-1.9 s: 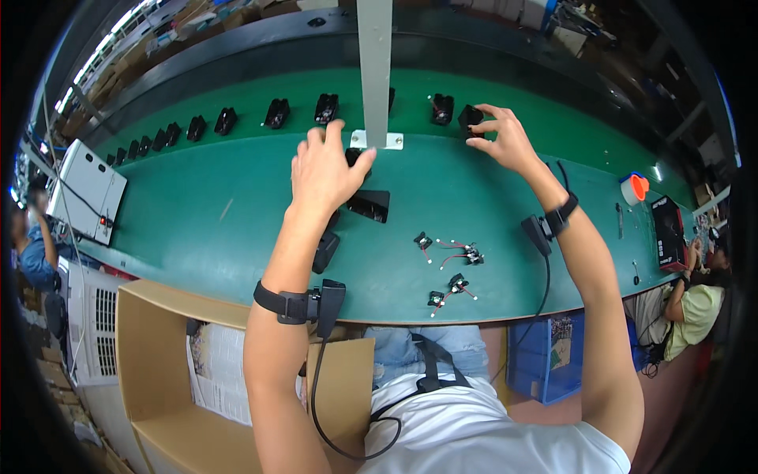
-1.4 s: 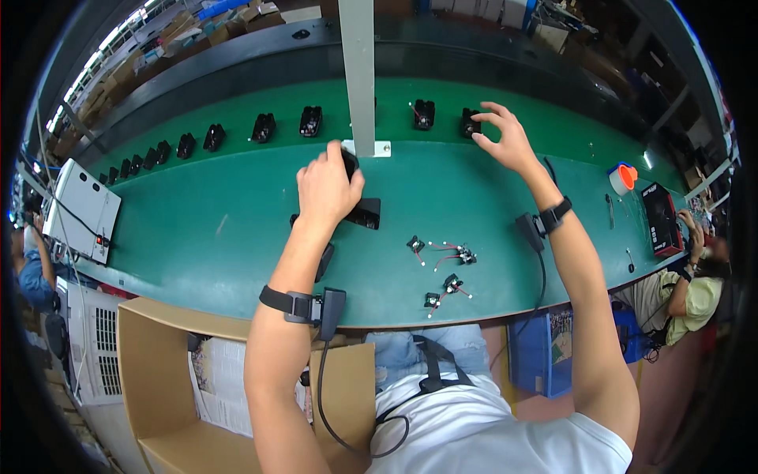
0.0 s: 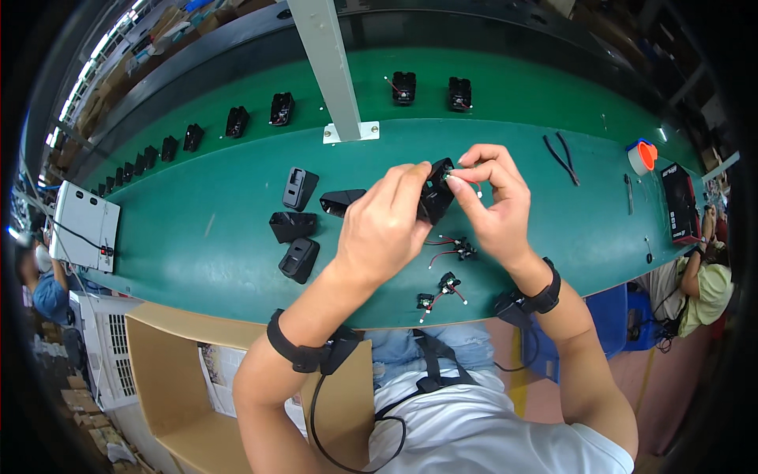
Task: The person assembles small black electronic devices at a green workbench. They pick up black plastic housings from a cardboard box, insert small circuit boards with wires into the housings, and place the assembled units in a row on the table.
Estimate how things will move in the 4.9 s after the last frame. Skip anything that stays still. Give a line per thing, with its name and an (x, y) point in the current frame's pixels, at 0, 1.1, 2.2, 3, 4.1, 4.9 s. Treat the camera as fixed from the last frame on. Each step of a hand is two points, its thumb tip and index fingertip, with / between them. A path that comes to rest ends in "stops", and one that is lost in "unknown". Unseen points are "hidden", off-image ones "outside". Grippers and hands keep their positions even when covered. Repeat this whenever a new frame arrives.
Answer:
black plastic housing: (436, 192) (419, 180) (406, 197) (484, 95) (463, 105) (463, 105)
black plastic housing: (341, 203) (341, 203) (341, 203) (341, 203) (389, 200) (407, 208)
small circuit board with wires: (461, 245) (461, 245) (461, 245) (461, 245) (442, 201) (444, 203)
left hand: (420, 211)/(424, 167) (428, 189)/(414, 178) (425, 169)/(417, 217) (383, 205)/(347, 174) (388, 222)/(393, 173) (399, 228)/(401, 179)
right hand: (454, 181)/(458, 175) (448, 203)/(439, 178) (438, 216)/(432, 203) (490, 115)/(489, 102) (450, 203)/(440, 192) (451, 207)/(444, 194)

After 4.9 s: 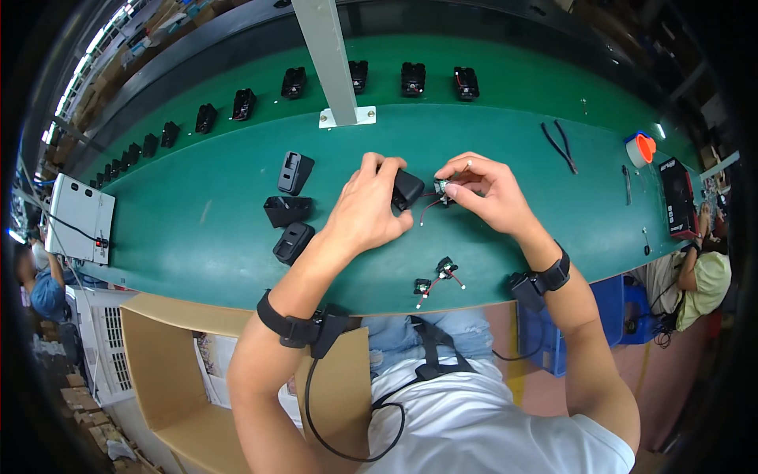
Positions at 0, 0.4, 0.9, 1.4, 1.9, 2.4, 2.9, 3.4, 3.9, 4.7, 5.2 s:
black plastic housing: (405, 188) (416, 188) (433, 186) (441, 183) (446, 188) (431, 187) (424, 194) (476, 83) (464, 88) stops
black plastic housing: (295, 173) (295, 173) (295, 173) (295, 173) (295, 173) (295, 173) (295, 173) (308, 160) (321, 146) (385, 171) (400, 175)
small circuit board with wires: (442, 187) (444, 190) (447, 190) (442, 202) (439, 209) hidden hidden hidden hidden hidden hidden
small circuit board with wires: (447, 200) (447, 200) (447, 200) (447, 200) (447, 200) (447, 200) (447, 200) (447, 200) (447, 200) (442, 173) (444, 165)
left hand: (396, 212)/(399, 163) (417, 215)/(412, 150) (441, 219)/(436, 150) (405, 150)/(438, 188) (411, 147)/(438, 202) (409, 146)/(430, 204) (418, 146)/(415, 211) (323, 153)/(293, 132) (325, 160)/(311, 130) (387, 189)/(381, 148) (389, 193)/(402, 157)
right hand: (449, 191)/(443, 178) (454, 190)/(445, 177) (454, 192)/(448, 182) (451, 205)/(447, 197) (448, 215)/(446, 202) (441, 226)/(433, 200) (444, 216)/(434, 199) (479, 106)/(478, 91) (477, 133)/(474, 108) (445, 179)/(439, 155) (447, 172)/(450, 162)

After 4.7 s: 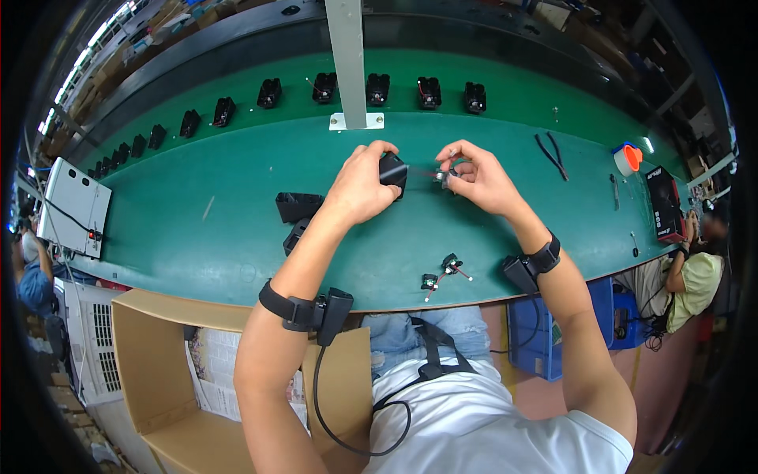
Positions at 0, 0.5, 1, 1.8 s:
black plastic housing: (392, 173) (409, 175) (426, 175) (454, 173)
small circuit board with wires: (445, 177) (448, 168) (446, 171) (461, 163)
left hand: (393, 192)/(387, 152) (396, 194)/(410, 160) (417, 194)/(415, 162) (444, 200)/(451, 175)
right hand: (447, 183)/(442, 161) (450, 176)/(453, 166) (451, 174)/(452, 170) (461, 165)/(465, 158)

